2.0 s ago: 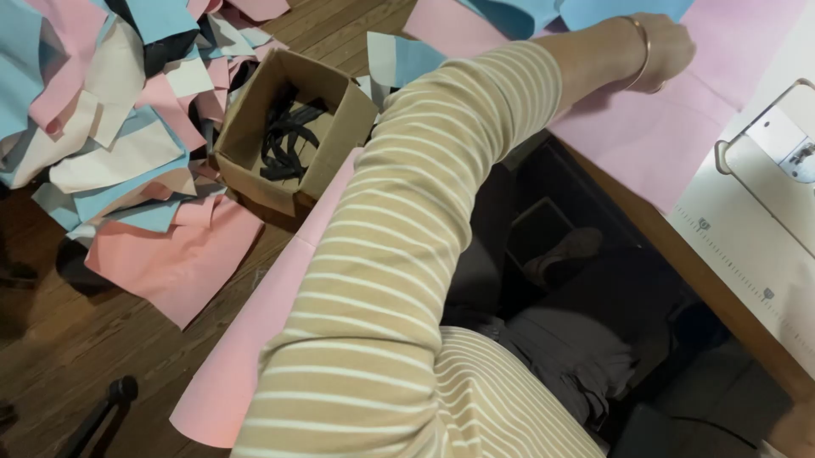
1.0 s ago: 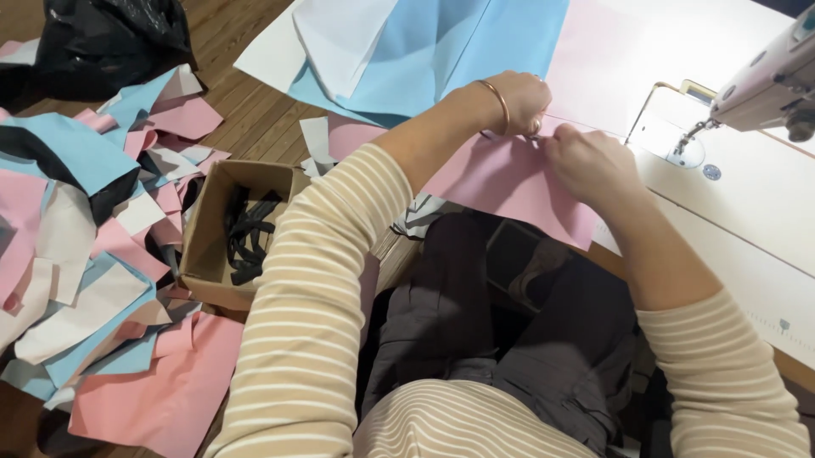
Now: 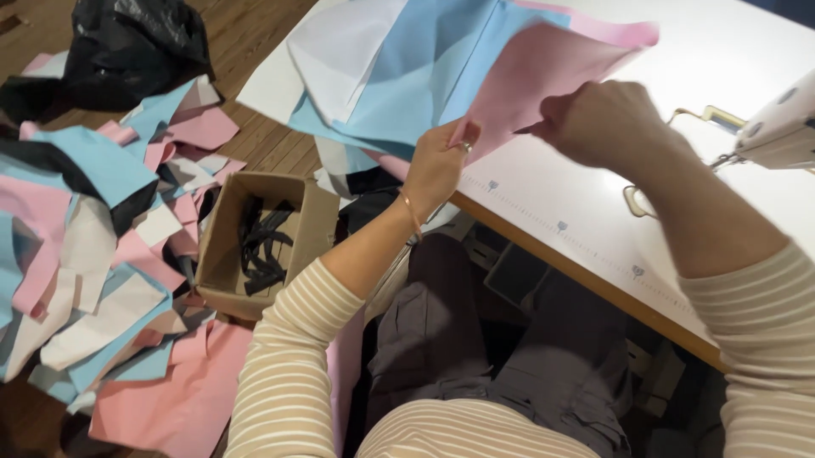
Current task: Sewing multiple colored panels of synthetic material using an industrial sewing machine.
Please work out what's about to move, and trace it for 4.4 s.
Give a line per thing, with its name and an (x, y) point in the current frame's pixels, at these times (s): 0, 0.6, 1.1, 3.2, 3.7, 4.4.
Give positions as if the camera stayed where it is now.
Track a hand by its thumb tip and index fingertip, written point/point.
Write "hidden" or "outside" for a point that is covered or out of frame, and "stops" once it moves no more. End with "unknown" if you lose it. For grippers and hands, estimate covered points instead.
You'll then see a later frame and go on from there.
sewn pink, blue, white and black fabric piece: (439, 76) (471, 116) (424, 131) (269, 217) (10, 254) (10, 254)
blue thread snips: (537, 129) (555, 381) (592, 179) hidden (398, 88) (347, 141)
left hand: (471, 133)/(481, 136) (474, 296)/(525, 214) (503, 129)/(522, 97) (104, 242)/(73, 234) (171, 234)/(160, 224) (174, 82)/(134, 76)
right hand: (535, 132)/(573, 136) (569, 389)/(578, 372) (605, 195)/(605, 183) unknown

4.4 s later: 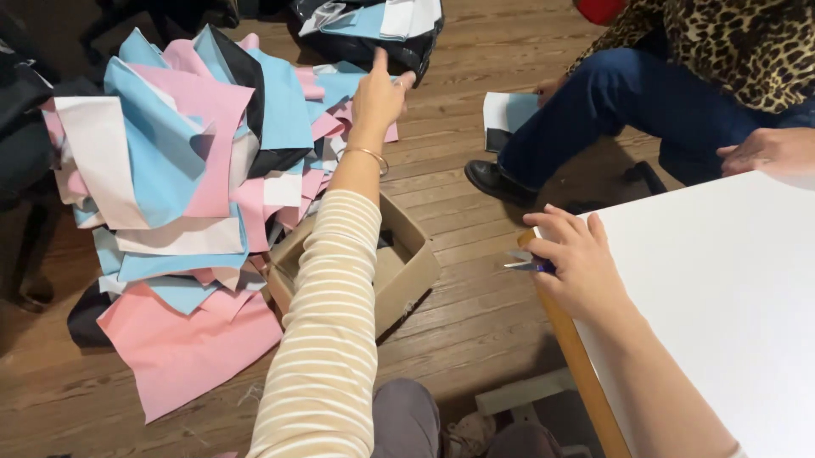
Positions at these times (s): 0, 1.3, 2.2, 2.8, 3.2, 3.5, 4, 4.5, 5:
blue thread snips: (532, 263) (516, 257) (495, 202) (495, 217) (506, 224) (507, 232) (561, 248) (602, 240) (548, 194)
open cardboard box: (382, 265) (382, 265) (382, 265) (382, 265) (382, 265) (382, 265) (366, 267) (348, 279) (328, 310)
left hand: (413, 86)/(386, 58) (398, 120)/(397, 71) (414, 115)/(406, 43) (433, 369)/(444, 344) (438, 378)/(445, 345) (449, 342)/(454, 311) (407, 326)/(409, 314) (328, 352)/(328, 356) (326, 358)/(321, 355)
right hand: (539, 275)/(530, 258) (523, 262)/(514, 242) (502, 213)/(489, 204) (497, 232)/(491, 224) (510, 241)/(509, 223) (511, 247)/(517, 234) (557, 261)/(566, 246) (585, 251)/(584, 237) (540, 204)/(549, 199)

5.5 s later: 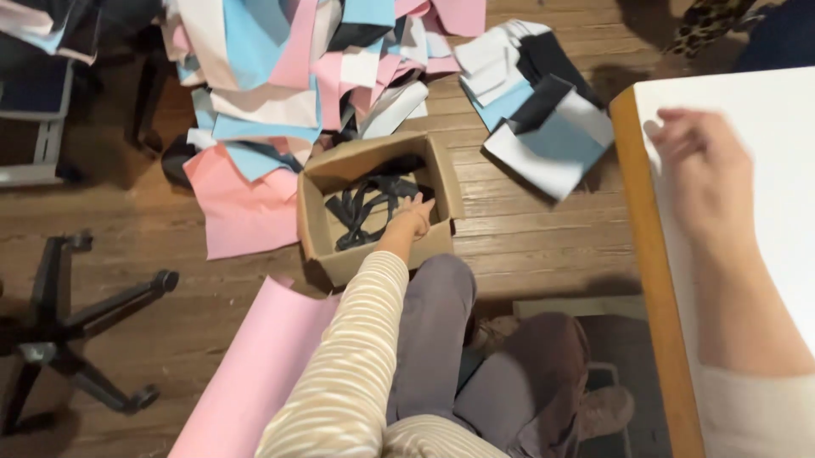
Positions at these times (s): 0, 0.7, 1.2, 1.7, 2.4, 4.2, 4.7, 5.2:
blue thread snips: (632, 120) (653, 170) (621, 140) (617, 136) (665, 106) hidden hidden hidden
open cardboard box: (379, 206) (374, 206) (430, 209) (429, 207) hidden hidden hidden hidden
blue, white and black fabric panel: (550, 142) (550, 142) (550, 142) (550, 142) (550, 142) (449, 197) (484, 138) (567, 205)
left hand: (425, 231)/(431, 203) (409, 254)/(412, 242) (471, 259)/(474, 257) (452, 215)/(451, 208) (434, 142)/(424, 129) (429, 253)/(428, 255) (455, 137)/(456, 124) unknown
right hand: (659, 142)/(649, 146) (649, 172)/(620, 142) (609, 143)/(589, 113) (617, 136)/(588, 111) (645, 88)/(642, 70) unknown

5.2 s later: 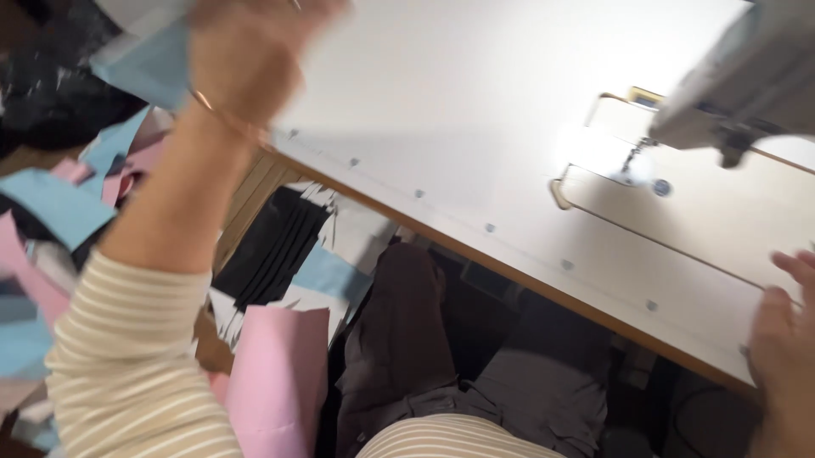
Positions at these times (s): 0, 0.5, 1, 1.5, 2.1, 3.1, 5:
blue, white and black fabric panel: (301, 200) (420, 148) (385, 160) (341, 82) (462, 26) stops
pink fabric panel with seam: (280, 382) (280, 382) hidden hidden outside outside (358, 111)
right hand: (776, 295)/(784, 263) (628, 293)/(600, 269) (488, 118)/(480, 94) (423, 156)/(415, 122) (415, 197)/(414, 161) (504, 236)/(500, 200) unknown

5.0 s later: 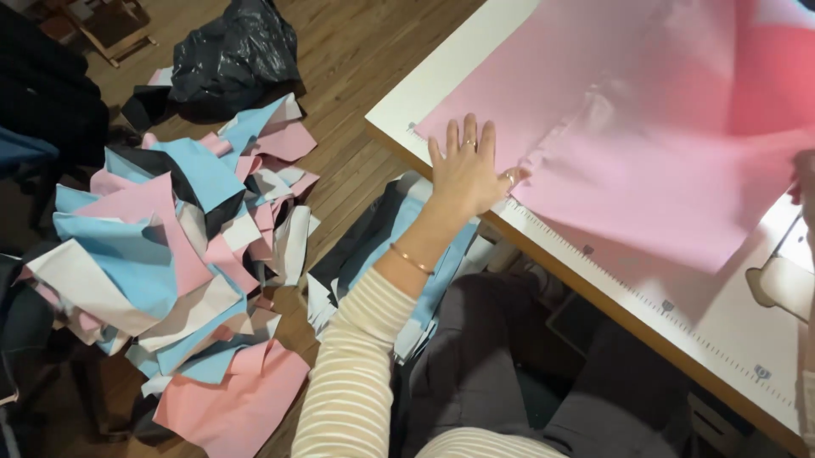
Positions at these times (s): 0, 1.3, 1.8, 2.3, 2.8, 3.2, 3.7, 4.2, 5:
pink fabric panel with seam: (624, 121) (558, 170) (602, 130) (595, 118) stops
left hand: (529, 162)/(490, 115) (529, 226)/(520, 198) (501, 136)/(475, 102) (498, 131)/(473, 94) (498, 126)/(474, 90) (496, 128)/(471, 91) (471, 122)/(463, 97) (399, 255)/(394, 234) (484, 373)/(490, 340)

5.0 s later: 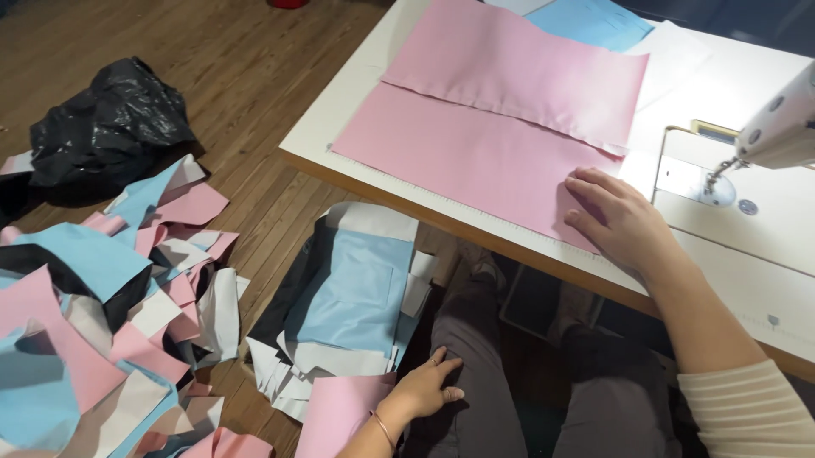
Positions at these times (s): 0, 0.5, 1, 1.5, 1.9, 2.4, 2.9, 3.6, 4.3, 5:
pink fabric panel with seam: (497, 114) (497, 114) (497, 114) (497, 114) (497, 114) (513, 146) (521, 179) (306, 339) (394, 249) (396, 231)
pink fabric panel: (341, 413) (341, 413) (341, 413) (341, 413) (341, 413) (341, 413) (341, 413) outside (271, 439) (565, 38)
left hand: (462, 395)/(459, 359) (434, 325)/(436, 313) (425, 160)/(381, 132) (428, 162)/(383, 131) (413, 184)/(383, 149) (348, 426)/(347, 420) (367, 413)/(367, 413) (383, 430)/(377, 423) (283, 439)/(300, 414) (604, 183)/(598, 196)
right hand: (565, 216)/(569, 181) (566, 218)/(569, 185) (563, 224)/(572, 188) (573, 222)/(578, 189) (590, 217)/(583, 199) (579, 220)/(580, 200) (589, 280)/(551, 241) (423, 379)/(399, 352) (437, 286)/(435, 281) (635, 299)/(616, 270)

